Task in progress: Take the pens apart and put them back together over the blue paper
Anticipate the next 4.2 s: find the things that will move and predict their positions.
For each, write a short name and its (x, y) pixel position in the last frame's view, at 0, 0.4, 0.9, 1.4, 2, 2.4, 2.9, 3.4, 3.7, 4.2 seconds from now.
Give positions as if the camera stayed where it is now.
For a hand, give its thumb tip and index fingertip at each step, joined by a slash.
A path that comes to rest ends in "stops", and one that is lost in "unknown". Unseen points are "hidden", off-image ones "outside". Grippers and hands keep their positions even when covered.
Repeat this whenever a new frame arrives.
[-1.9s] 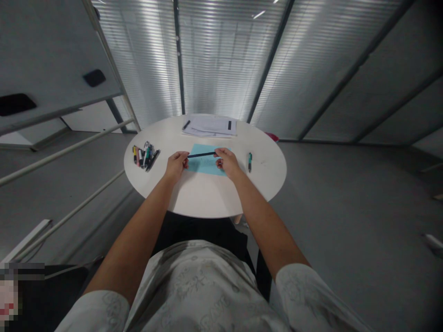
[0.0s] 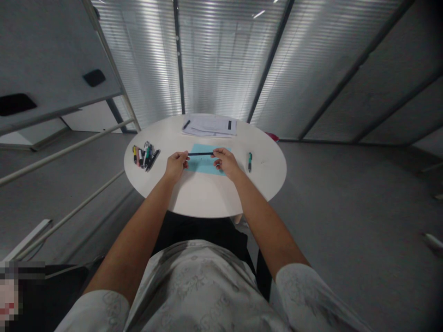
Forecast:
black pen barrel: (202, 154) (204, 157) (203, 154) (203, 154) (203, 156) (205, 154) (215, 153) (216, 152) (218, 151) (223, 149)
left hand: (189, 151)/(186, 157) (190, 152)/(187, 156) (189, 153)/(187, 156) (190, 153)/(187, 156) (190, 153)/(188, 155) (189, 153)/(188, 155) (189, 153)/(186, 155) (193, 159)/(190, 156) stops
right hand: (213, 151)/(215, 152) (212, 150)/(214, 153) (216, 149)/(215, 152) (212, 151)/(214, 152) (213, 151)/(212, 154) (213, 154)/(214, 153) (222, 148)/(224, 149) (222, 148)/(224, 149) (224, 148)/(226, 149) (230, 144)/(232, 147)

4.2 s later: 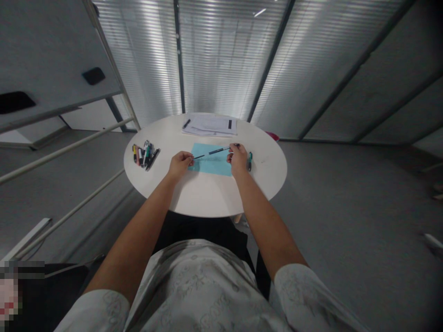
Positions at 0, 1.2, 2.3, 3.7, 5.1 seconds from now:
black pen barrel: (224, 148) (218, 152) (212, 155) stops
left hand: (193, 159)/(192, 156) (194, 155)/(193, 155) (200, 162)/(200, 164) (199, 166)/(200, 164) (181, 154)/(181, 151)
right hand: (231, 143)/(232, 146) (221, 156)/(219, 151) (202, 165)/(200, 164) (208, 161)/(210, 163) (229, 155)/(229, 150)

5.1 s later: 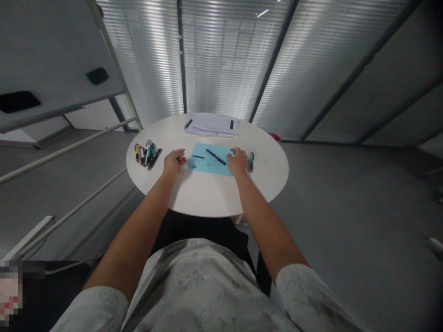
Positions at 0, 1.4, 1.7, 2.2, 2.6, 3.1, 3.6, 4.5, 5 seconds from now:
black pen barrel: (216, 157) (215, 155) (217, 155) (217, 156) (217, 156) (219, 156) (223, 152) stops
right hand: (231, 155)/(231, 150) (219, 161)/(217, 158) (221, 161)/(217, 158) (221, 161)/(217, 158) (219, 160)/(216, 159) (223, 158)/(219, 155) (230, 158)/(224, 147) (223, 152)/(218, 150) (224, 148)/(219, 148)

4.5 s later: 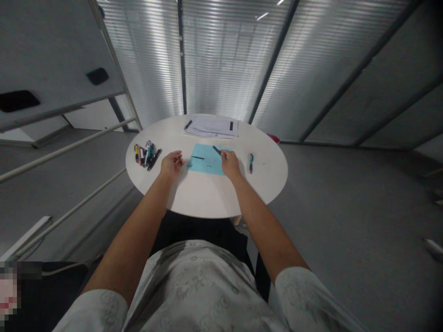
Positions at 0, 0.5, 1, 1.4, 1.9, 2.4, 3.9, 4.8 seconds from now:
black pen barrel: (220, 153) (221, 151) (221, 151) (217, 153) (210, 162) stops
right hand: (222, 153)/(218, 151) (224, 149)/(219, 149) (222, 152)/(220, 149) (218, 157)/(215, 151) (210, 164)/(207, 161) stops

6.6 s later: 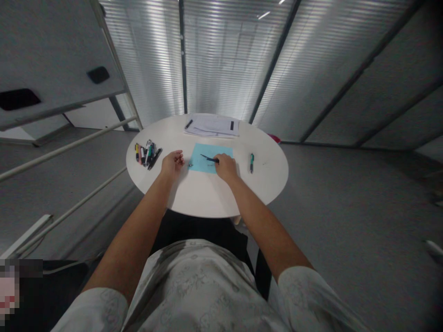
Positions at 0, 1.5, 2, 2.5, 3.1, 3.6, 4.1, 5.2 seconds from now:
thin ink refill: (205, 157) (183, 149) (180, 148) (184, 149) (183, 148) (190, 152) hidden hidden
left hand: (181, 155)/(179, 152) (190, 150)/(192, 153) (187, 147)/(189, 149) (191, 150)/(191, 152) (191, 150)/(191, 152) (197, 155)/(197, 157) (198, 161)/(200, 159) (186, 154)/(189, 153)
right hand: (217, 162)/(214, 160) (203, 160)/(203, 156) (203, 160)/(198, 152) (203, 160)/(201, 159) (204, 160)/(202, 159) (203, 161)/(202, 160) (215, 150)/(211, 147) (221, 161)/(218, 157)

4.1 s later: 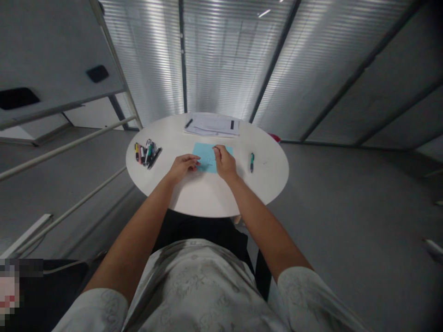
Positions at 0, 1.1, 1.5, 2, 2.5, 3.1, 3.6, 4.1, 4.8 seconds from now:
black pen barrel: (219, 154) (223, 158) (215, 164) (210, 163) stops
left hand: (198, 161)/(200, 159) (187, 154)/(189, 153) (187, 156)/(190, 154) (199, 165)/(200, 161) (203, 163)/(201, 165) (199, 159)/(197, 160) (199, 160)/(199, 161) (201, 161)/(200, 163) (202, 163)/(201, 165)
right hand: (215, 150)/(211, 147) (222, 161)/(218, 157) (210, 164)/(211, 164) (205, 162)/(202, 162) (204, 162)/(201, 161) (203, 162)/(201, 159) (202, 162)/(200, 160) (202, 163)/(201, 161) (203, 165)/(201, 155)

